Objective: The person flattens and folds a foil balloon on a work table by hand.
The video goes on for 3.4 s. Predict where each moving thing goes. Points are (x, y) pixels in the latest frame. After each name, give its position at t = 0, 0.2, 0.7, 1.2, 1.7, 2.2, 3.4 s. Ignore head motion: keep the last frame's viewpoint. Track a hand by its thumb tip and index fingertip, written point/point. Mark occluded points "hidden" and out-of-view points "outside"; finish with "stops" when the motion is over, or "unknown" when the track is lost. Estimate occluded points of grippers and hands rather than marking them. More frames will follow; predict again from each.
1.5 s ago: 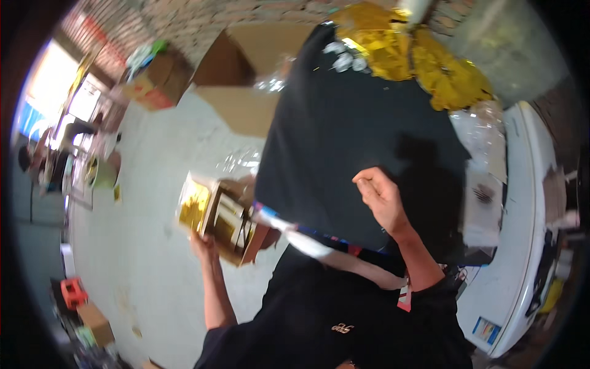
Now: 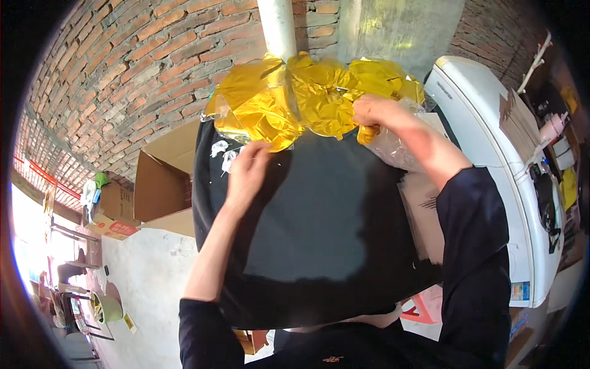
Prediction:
left hand: (266, 150)/(268, 147) (329, 141)/(326, 130) (331, 138)/(324, 120) (328, 134)/(322, 120) (328, 134)/(321, 117) (326, 129)/(312, 105) (326, 111)/(324, 108)
right hand: (353, 120)/(360, 117) (364, 116)/(364, 114) (341, 136)/(340, 131) (332, 123)/(337, 124) (334, 114)/(346, 113) (337, 84)/(343, 85) (326, 143)/(325, 138)

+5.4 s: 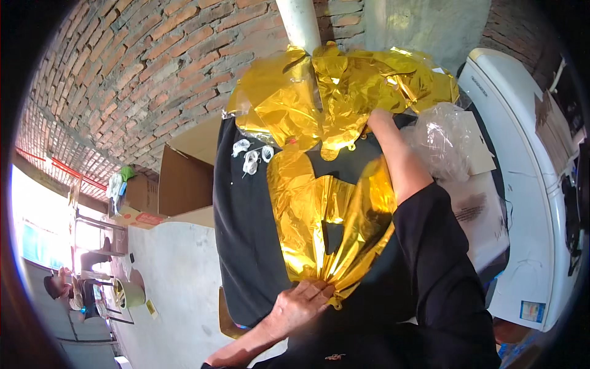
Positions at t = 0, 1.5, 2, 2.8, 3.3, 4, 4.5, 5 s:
gold foil letter A balloon: (330, 217) (338, 248) (339, 237) (345, 237) (343, 241) (347, 234) (345, 242) (338, 258)
left hand: (332, 298)/(341, 284) (348, 291)/(332, 260) (352, 270)/(339, 239) stops
right hand: (373, 86)/(385, 73) (369, 259)/(373, 232) (398, 205)/(410, 177) (411, 170)/(400, 156) (409, 184)/(406, 175) (403, 175)/(402, 169) (410, 181)/(410, 175) (411, 209)/(417, 203)

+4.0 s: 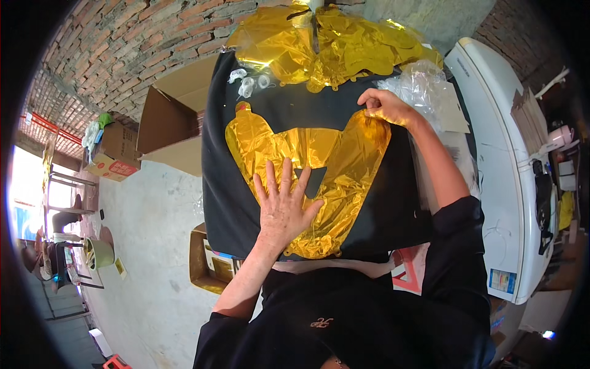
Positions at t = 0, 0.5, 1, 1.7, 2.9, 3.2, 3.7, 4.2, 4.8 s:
gold foil letter A balloon: (312, 169) (313, 170) (310, 173) (314, 203) (312, 153) (317, 147) (312, 152) stops
right hand: (364, 115)/(363, 110) (372, 117)/(372, 112) (376, 128)/(381, 120) (383, 177)/(387, 170) (345, 64)/(342, 69) (354, 63)/(350, 66) (354, 61)/(354, 67) (350, 65)/(345, 61) (349, 65)/(344, 59)

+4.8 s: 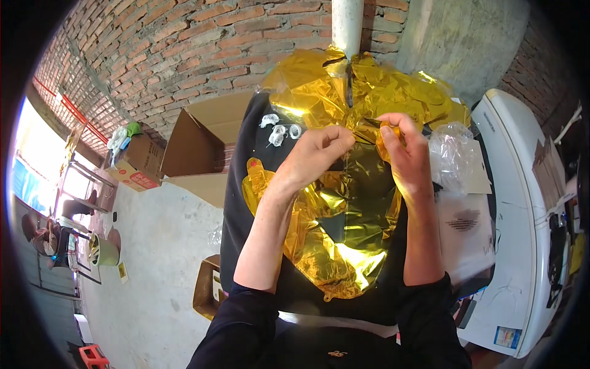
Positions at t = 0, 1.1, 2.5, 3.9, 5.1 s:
gold foil letter A balloon: (336, 214) (335, 219) (333, 227) (330, 234) (332, 234)
left hand: (354, 145)/(352, 150) (358, 289)/(365, 249) unknown
right hand: (384, 129)/(379, 122) (396, 149)/(397, 144) (381, 209)/(391, 185) (370, 125)/(365, 122) (337, 132)/(334, 125)

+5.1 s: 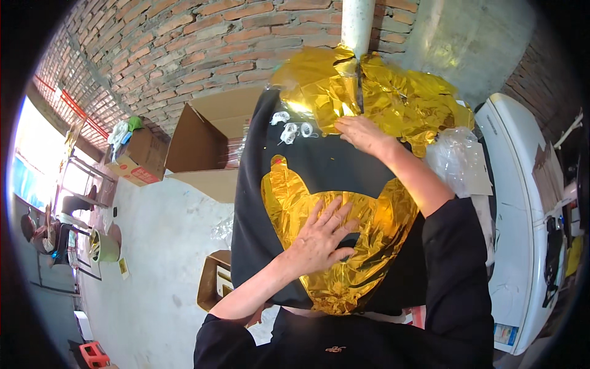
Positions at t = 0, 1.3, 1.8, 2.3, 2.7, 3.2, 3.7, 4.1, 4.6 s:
left hand: (352, 252)/(355, 220) (346, 143)/(331, 112) (345, 142)/(332, 120) (348, 142)/(335, 117) (347, 143)/(332, 113) (347, 141)/(333, 116) stops
right hand: (346, 130)/(343, 123) (344, 114)/(351, 117) (357, 95)/(351, 92) (342, 118)/(347, 118) (339, 120)/(352, 120) (339, 116)/(353, 115) (336, 122)/(343, 119) (344, 113)/(352, 109) (342, 121)/(348, 119)

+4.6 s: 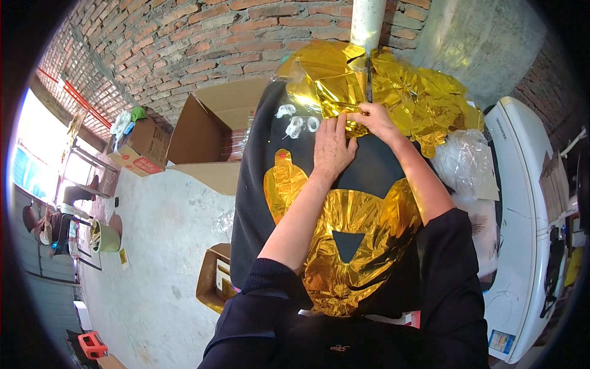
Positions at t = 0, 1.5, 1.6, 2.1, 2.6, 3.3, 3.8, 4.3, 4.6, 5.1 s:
crinkled gold foil balloon: (334, 83) outside outside (433, 1) (432, 101) (466, 177) (365, 219) (315, 251) (298, 250) (320, 228)
left hand: (354, 139)/(343, 112) (353, 139)/(341, 121) (355, 139)/(343, 119) (350, 137)/(340, 107) (421, 129)/(393, 56) (439, 109)/(391, 155) (327, 210)/(308, 230) (269, 264)/(260, 257) (255, 245)/(250, 231) (279, 240)/(280, 210)

